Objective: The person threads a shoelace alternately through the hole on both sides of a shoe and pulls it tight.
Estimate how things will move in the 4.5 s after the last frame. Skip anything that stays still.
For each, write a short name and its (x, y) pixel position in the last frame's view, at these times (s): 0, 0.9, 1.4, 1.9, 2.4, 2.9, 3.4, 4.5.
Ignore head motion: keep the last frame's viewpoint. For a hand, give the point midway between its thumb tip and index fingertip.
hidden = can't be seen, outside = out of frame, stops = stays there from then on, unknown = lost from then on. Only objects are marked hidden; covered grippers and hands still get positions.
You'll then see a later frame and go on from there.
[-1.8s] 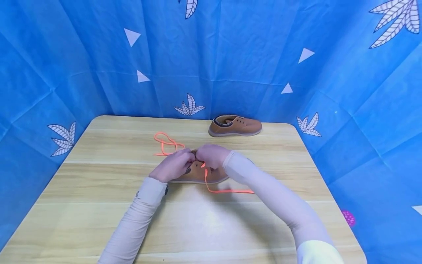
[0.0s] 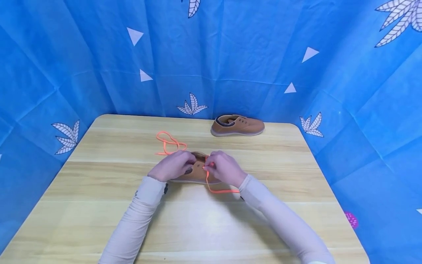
orange shoelace: (206, 168) (208, 163) (208, 161) (207, 162) (206, 162) (208, 165) (208, 165) (211, 160)
left hand: (190, 168) (190, 154) (181, 136) (168, 128) (169, 146) (187, 146) (196, 153) (197, 155)
right hand: (201, 170) (218, 167) (219, 170) (219, 170) (219, 170) (214, 193) (224, 183) (215, 126)

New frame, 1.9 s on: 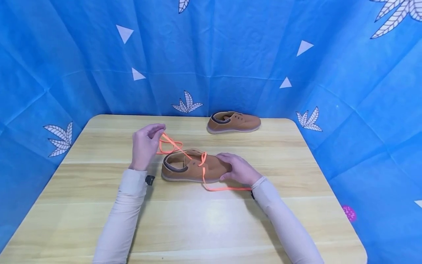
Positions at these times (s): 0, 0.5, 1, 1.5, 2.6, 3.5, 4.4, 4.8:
left hand: (161, 128) (164, 145) (182, 145) (191, 152) (192, 154) (192, 154) stops
right hand: (215, 168) (215, 168) (210, 192) (220, 182) (209, 125) (201, 102) (198, 138) (198, 148)

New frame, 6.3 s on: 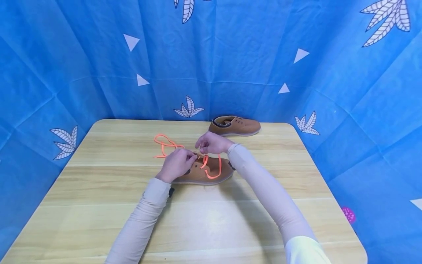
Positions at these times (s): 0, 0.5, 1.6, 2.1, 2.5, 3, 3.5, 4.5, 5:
orange shoelace: (205, 164) (205, 164) (206, 163) (205, 163) (204, 163) (205, 163) (206, 163) (205, 164) (195, 181)
left hand: (193, 160) (195, 162) (194, 164) (190, 190) (187, 208) (186, 207) (179, 202) (177, 209) (182, 207)
right hand: (196, 150) (196, 152) (217, 171) (218, 171) (218, 172) (219, 171) (218, 171) (218, 169) (187, 176)

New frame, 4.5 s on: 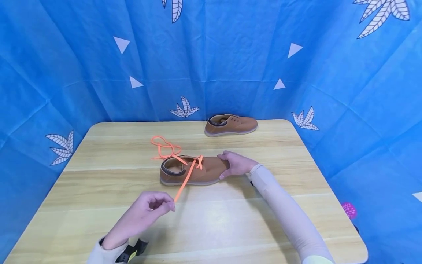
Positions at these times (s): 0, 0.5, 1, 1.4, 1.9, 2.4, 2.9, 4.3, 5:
orange shoelace: (198, 163) (188, 181) (182, 186) (198, 162) (198, 163) (198, 164) (198, 164) (199, 165) (196, 162)
left hand: (170, 209) (176, 207) (171, 190) (185, 166) (187, 170) (188, 170) (187, 167) (187, 172) (181, 195)
right hand: (215, 168) (180, 176) (179, 184) (187, 151) (190, 159) (187, 163) (187, 162) (191, 162) (210, 168)

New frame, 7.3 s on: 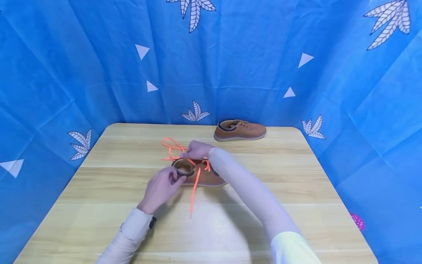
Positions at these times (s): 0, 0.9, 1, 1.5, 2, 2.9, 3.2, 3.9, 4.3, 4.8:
left hand: (179, 181) (183, 171) (183, 171) (190, 158) (196, 157) (196, 158) (196, 155) (196, 155) (194, 149) (178, 128)
right hand: (184, 157) (173, 143) (172, 141) (185, 122) (200, 154) (198, 163) (197, 162) (200, 160) (216, 171) (216, 172)

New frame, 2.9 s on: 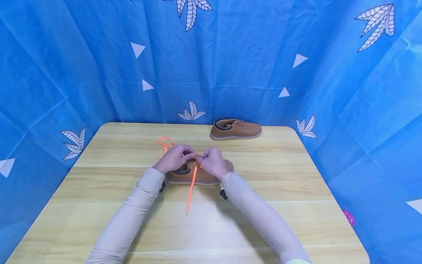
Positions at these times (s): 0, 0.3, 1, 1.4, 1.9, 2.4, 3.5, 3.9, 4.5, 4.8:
left hand: (192, 157) (192, 154) (192, 154) (190, 148) (174, 127) (162, 127) (192, 155) (192, 160) (192, 190) (189, 195)
right hand: (194, 161) (193, 161) (196, 159) (212, 170) stops

